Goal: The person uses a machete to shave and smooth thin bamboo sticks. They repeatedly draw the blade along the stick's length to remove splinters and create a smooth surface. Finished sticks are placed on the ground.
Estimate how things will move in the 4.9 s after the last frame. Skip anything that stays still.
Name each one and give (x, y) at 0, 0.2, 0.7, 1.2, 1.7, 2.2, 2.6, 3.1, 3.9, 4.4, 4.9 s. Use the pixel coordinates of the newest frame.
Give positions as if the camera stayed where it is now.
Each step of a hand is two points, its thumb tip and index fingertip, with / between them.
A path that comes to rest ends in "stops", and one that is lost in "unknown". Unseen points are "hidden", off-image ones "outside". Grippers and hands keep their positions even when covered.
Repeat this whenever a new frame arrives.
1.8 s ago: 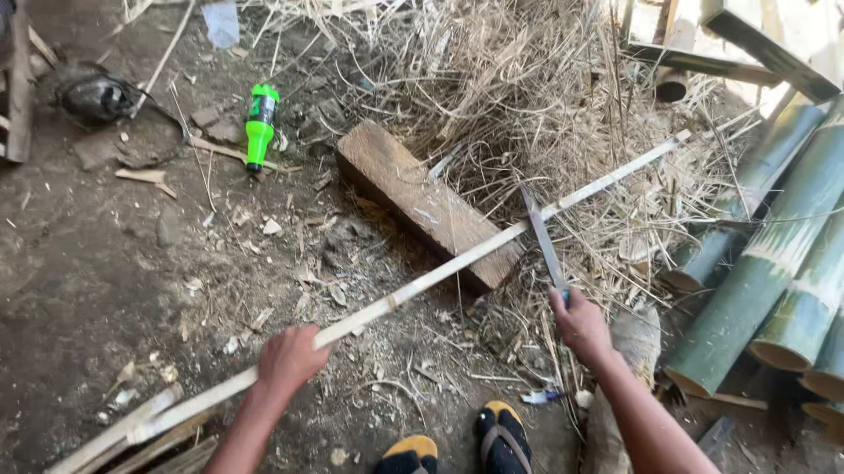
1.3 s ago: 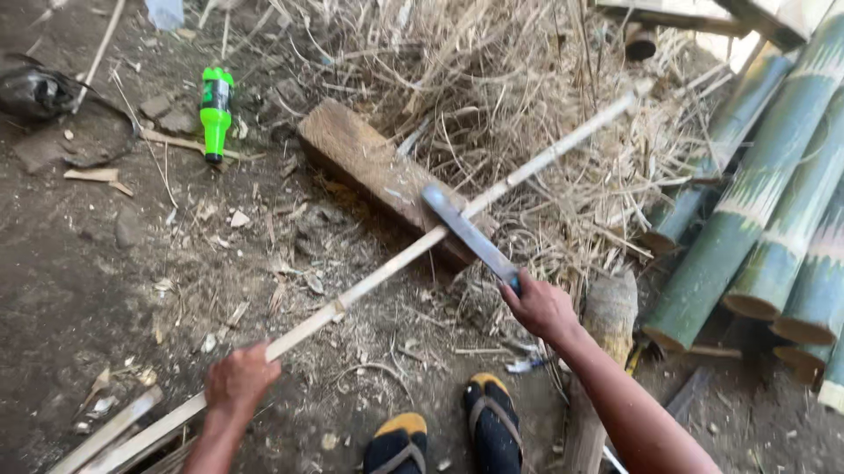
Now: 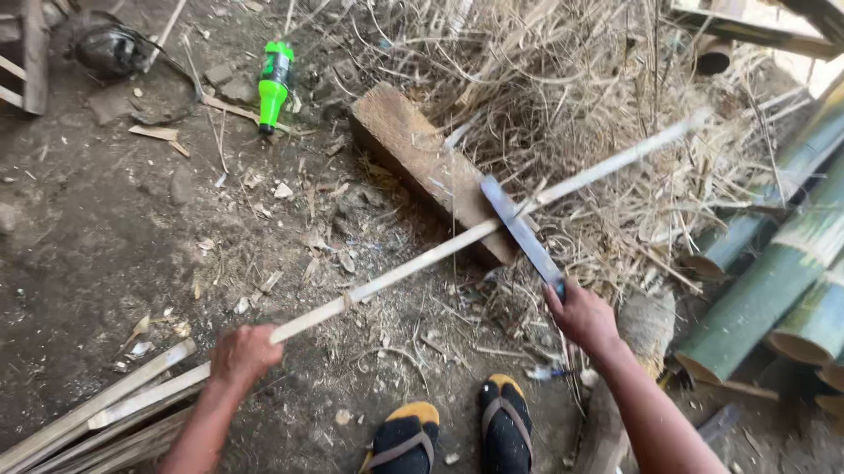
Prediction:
machete with dark handle: (527, 242) (521, 236) (506, 258) (549, 248) (461, 275) (546, 241) (501, 252) (508, 239) (472, 276) (542, 247) (541, 256)
long thin pale bamboo strip: (406, 270) (403, 269) (343, 298) (349, 298) (358, 297) (346, 310) (308, 320) (297, 316) (302, 306) (263, 331) (285, 306)
left hand: (271, 337)/(269, 342) (353, 307)/(344, 301) (338, 295)/(330, 300) (322, 309)/(316, 315) (322, 317)/(314, 319) (370, 307)/(359, 308) (336, 296)/(330, 291) (303, 314)/(299, 313) (315, 309)/(310, 316) (265, 335)/(263, 331) (393, 256)/(410, 260)
right hand: (539, 288)/(555, 294) (532, 284)/(550, 292) (520, 305)/(534, 312) (553, 298)/(560, 303) (492, 320)/(508, 324) (552, 285)/(563, 300) (506, 299)/(521, 304) (514, 301)/(528, 306) (503, 319)/(518, 316) (541, 295)/(556, 302) (548, 311)/(571, 307)

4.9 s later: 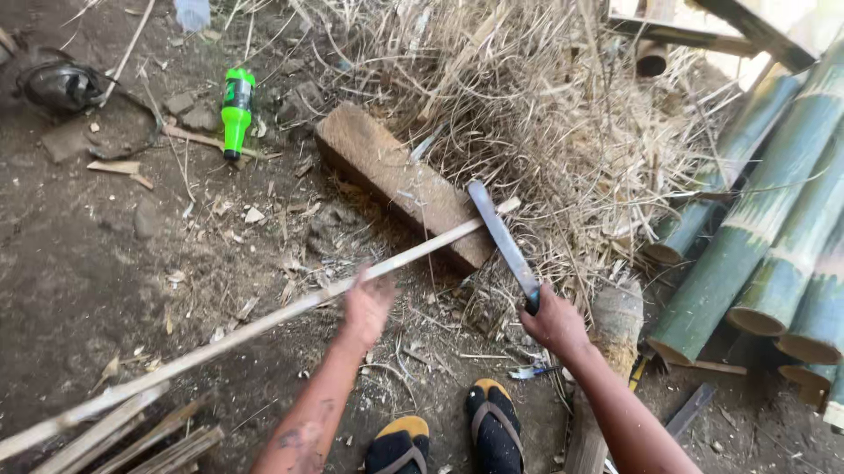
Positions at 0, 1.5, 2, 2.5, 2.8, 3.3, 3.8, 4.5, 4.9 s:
machete with dark handle: (509, 252) (494, 260) (505, 285) (475, 274) (474, 262) (458, 274) (501, 266) (545, 279) (555, 266)
long thin pale bamboo strip: (257, 327) (253, 250) (300, 308) (256, 311) (241, 287) (250, 291) (237, 328) (372, 278) (426, 241)
left hand: (362, 265)/(380, 268) (314, 212)/(328, 243) (378, 252)/(382, 246) (329, 268)/(330, 267) (327, 255)/(331, 254) (332, 254)/(338, 254) (309, 289)/(308, 281) (362, 340)/(350, 300) (354, 292)/(356, 281)
right hand: (521, 304)/(543, 297) (502, 319)/(513, 311) (493, 343)/(501, 338) (494, 327)/(502, 324) (498, 322)/(502, 315) (508, 322)/(511, 311) (514, 328)/(523, 313) (517, 326)/(526, 323) (522, 318)/(534, 315)

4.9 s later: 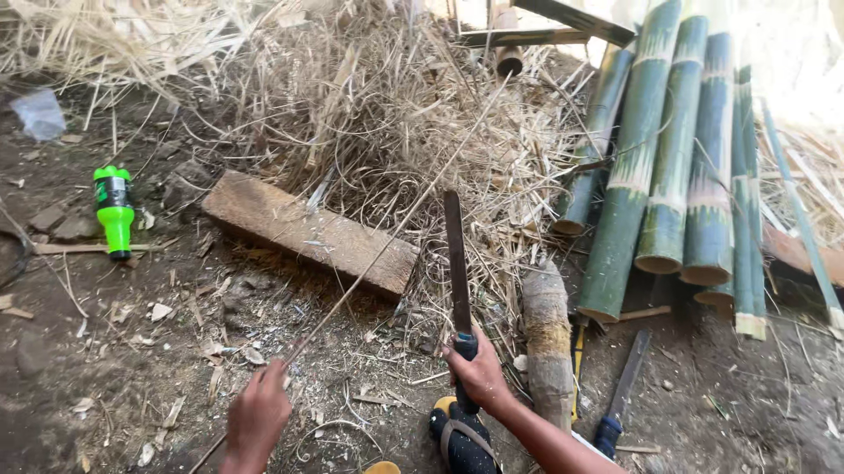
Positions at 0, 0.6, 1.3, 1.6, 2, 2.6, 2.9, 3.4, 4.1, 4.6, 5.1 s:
machete with dark handle: (460, 290) (440, 290) (372, 314) (396, 296) (349, 379) (358, 351) (357, 333) (424, 268) (393, 281) (346, 326) (344, 360)
long thin pale bamboo strip: (343, 299) (360, 306) (375, 273) (356, 300) (365, 297) (364, 297) (347, 312) (338, 305) (345, 297) (357, 276) (361, 287)
left hand: (280, 376)/(279, 363) (274, 422)/(262, 398) (285, 379)/(287, 385) (237, 420)/(236, 427) (291, 404)/(292, 414) (285, 404)/(284, 421) (260, 420)/(248, 456) (255, 425)/(245, 446) (236, 433)/(240, 442) (281, 375)/(282, 386) (261, 394)/(261, 406)
right hand: (444, 350)/(456, 342) (462, 344)/(480, 331) (402, 366)/(425, 361) (433, 336)/(448, 338) (399, 388)/(416, 372) (405, 367)/(419, 357) (407, 356)/(424, 357) (452, 307)/(471, 317) (430, 318)/(448, 317) (382, 379)/(405, 373) (393, 367)/(412, 365)

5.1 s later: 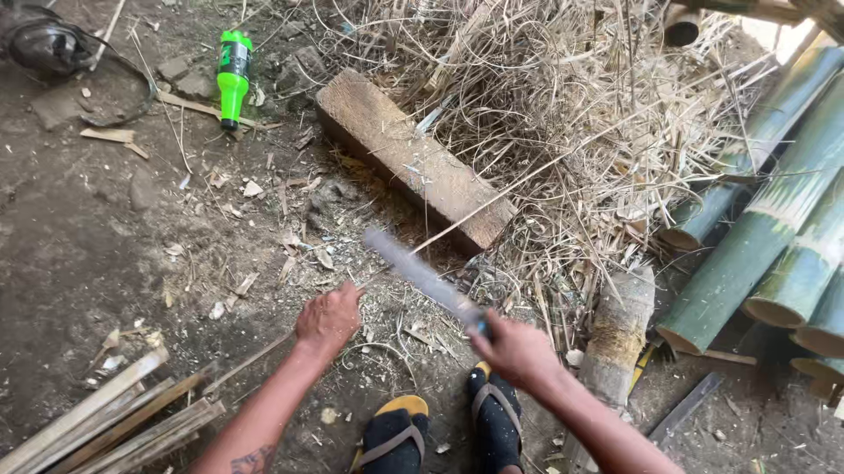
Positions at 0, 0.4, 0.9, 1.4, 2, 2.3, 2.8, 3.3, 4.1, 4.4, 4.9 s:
machete with dark handle: (434, 286) (445, 271) (559, 197) (487, 237) (555, 202) (545, 205) (459, 249) (459, 269) (440, 280) (524, 215) (601, 202)
long thin pale bamboo strip: (462, 221) (464, 220) (448, 216) (437, 230) (344, 292) (351, 290) (361, 289) (308, 291) (337, 294) (296, 299) (265, 327)
left hand: (345, 288)/(341, 298) (344, 294)/(338, 307) (357, 292)/(342, 290) (361, 290)/(359, 297) (304, 321)/(297, 334) (403, 280)/(397, 284) (378, 289)/(368, 300) (291, 304)/(279, 321) (350, 281)/(343, 290) (310, 292)/(306, 306) (273, 325)/(262, 341)
right hand: (482, 309)/(496, 313) (494, 307)/(509, 306) (568, 248)/(590, 259) (520, 279)/(538, 291) (557, 247)/(572, 272) (552, 241)/(569, 268) (486, 296)/(506, 303) (512, 293)/(530, 302) (483, 310)/(502, 318) (531, 272)/(542, 296) (605, 248)/(617, 276)

